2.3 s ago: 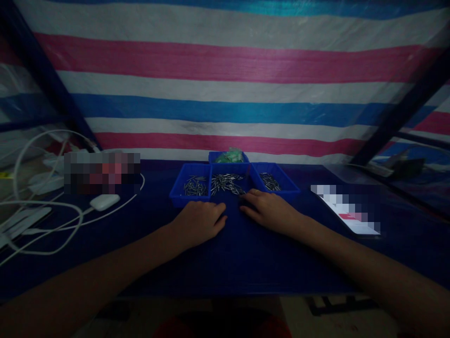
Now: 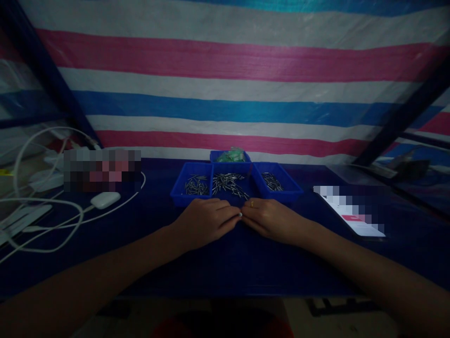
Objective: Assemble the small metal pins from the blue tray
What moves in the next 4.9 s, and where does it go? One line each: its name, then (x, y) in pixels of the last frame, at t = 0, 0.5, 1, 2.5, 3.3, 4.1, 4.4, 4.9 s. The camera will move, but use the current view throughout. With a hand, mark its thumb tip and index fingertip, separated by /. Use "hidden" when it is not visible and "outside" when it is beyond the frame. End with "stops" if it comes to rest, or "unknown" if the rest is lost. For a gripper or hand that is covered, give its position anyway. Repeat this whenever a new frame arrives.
left hand: (237, 219)/(236, 215) (233, 223)/(232, 223) (231, 218)/(224, 220) (229, 217)/(224, 219) (229, 217)/(225, 217) (228, 215)/(225, 217) (229, 215)/(224, 216) (228, 219)/(224, 220)

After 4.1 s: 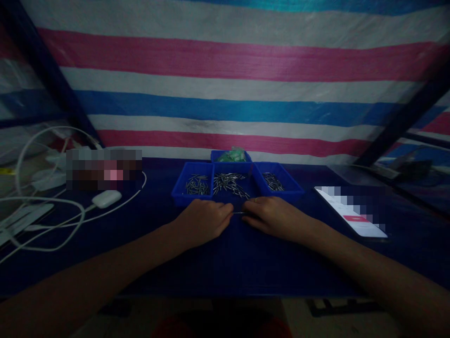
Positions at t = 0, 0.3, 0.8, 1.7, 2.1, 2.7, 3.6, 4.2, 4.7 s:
left hand: (230, 215)/(226, 217) (230, 215)/(225, 216) (229, 219)/(225, 220) (227, 226)/(223, 225) (228, 225)/(224, 224) (236, 222)/(228, 220) (234, 222)/(236, 220) (232, 216)/(229, 218) (231, 214)/(228, 217)

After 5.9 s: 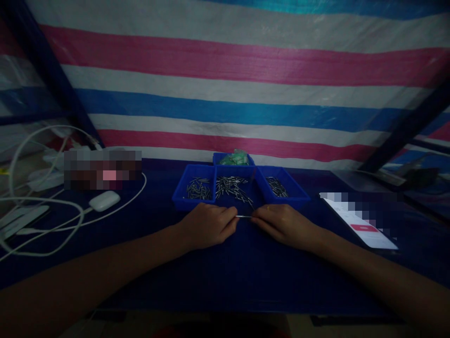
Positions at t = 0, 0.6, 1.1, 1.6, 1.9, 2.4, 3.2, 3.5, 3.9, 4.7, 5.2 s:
small metal pin: (250, 204) (250, 204) (250, 204) (250, 204) (250, 204) (250, 204) (250, 204) (253, 207) (250, 211) (241, 226) (241, 226)
left hand: (236, 220)/(230, 222) (237, 220)/(231, 222) (235, 221)/(228, 224) (234, 220)/(229, 224) (235, 222)/(229, 225) (235, 225)/(227, 227) (236, 226)/(228, 228) (236, 227)/(227, 228) stops
right hand: (255, 221)/(253, 223) (255, 221)/(255, 224) (256, 221)/(253, 220) (258, 231)/(248, 221) (259, 235)/(248, 227) (276, 192)/(273, 183) (256, 222)/(249, 206) (257, 220)/(249, 207) (257, 224)/(246, 213) (258, 236)/(240, 230) (257, 236)/(240, 229)

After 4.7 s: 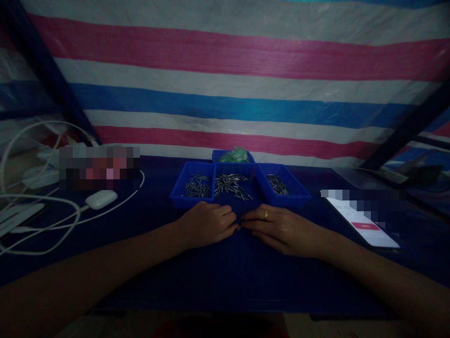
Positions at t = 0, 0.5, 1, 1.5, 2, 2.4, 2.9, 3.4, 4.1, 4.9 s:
small metal pin: (240, 226) (239, 226) (244, 221) (245, 224) (245, 225) (249, 230) (243, 246) (246, 227) stops
left hand: (236, 226)/(228, 224) (236, 229)/(229, 226) (237, 224)/(231, 223) (236, 225)/(236, 223) (239, 225)/(238, 221) (240, 229)/(239, 224) (236, 240)/(232, 236) (239, 229)/(231, 226) (233, 224)/(228, 224) (236, 228)/(228, 227)
right hand: (258, 234)/(239, 228) (257, 235)/(239, 227) (257, 224)/(253, 224) (257, 224)/(257, 226) (256, 225)/(255, 227) (255, 227)/(254, 229) (253, 233)/(249, 229) (255, 228)/(254, 229) (257, 224)/(253, 223) (257, 226)/(256, 228)

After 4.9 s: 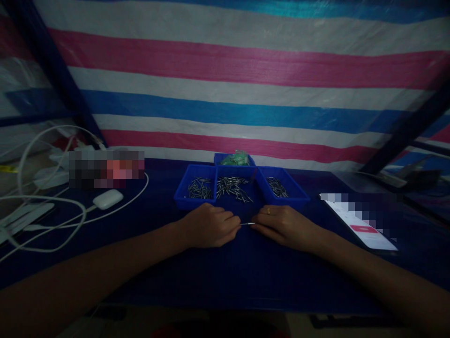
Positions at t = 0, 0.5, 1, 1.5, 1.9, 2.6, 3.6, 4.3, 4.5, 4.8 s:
left hand: (237, 229)/(230, 228) (238, 226)/(231, 226) (237, 225)/(230, 225) (237, 225)/(231, 225) (237, 224)/(230, 224) (237, 226)/(231, 224) (233, 231)/(229, 230) (233, 234)/(233, 232) (233, 233)/(230, 232) (231, 235)/(222, 239)
right hand: (257, 227)/(256, 229) (257, 226)/(251, 223) (257, 225)/(252, 220) (256, 226)/(251, 219) (257, 226)/(253, 223) (257, 224)/(253, 223) (258, 228)/(254, 228) stops

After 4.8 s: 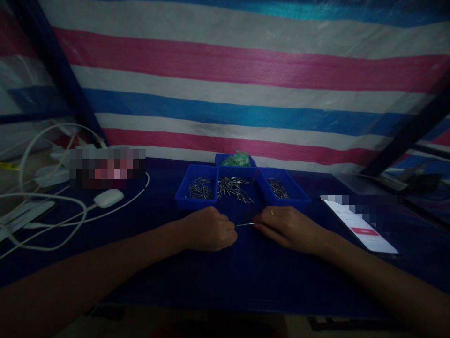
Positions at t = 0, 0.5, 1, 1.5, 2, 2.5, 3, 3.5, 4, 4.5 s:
left hand: (232, 236)/(222, 240) (239, 230)/(235, 226) (239, 228)/(230, 228) (241, 230)/(244, 224) (242, 238)/(247, 234) (240, 230)/(239, 226) (239, 227)/(233, 227) stops
right hand: (260, 228)/(255, 228) (260, 228)/(257, 228) (260, 227)/(257, 228) (257, 229)/(256, 231) (253, 235)/(254, 239) (255, 237)/(253, 234) (258, 226)/(257, 228) (259, 228)/(256, 229) (258, 224)/(253, 223) (258, 225)/(254, 222)

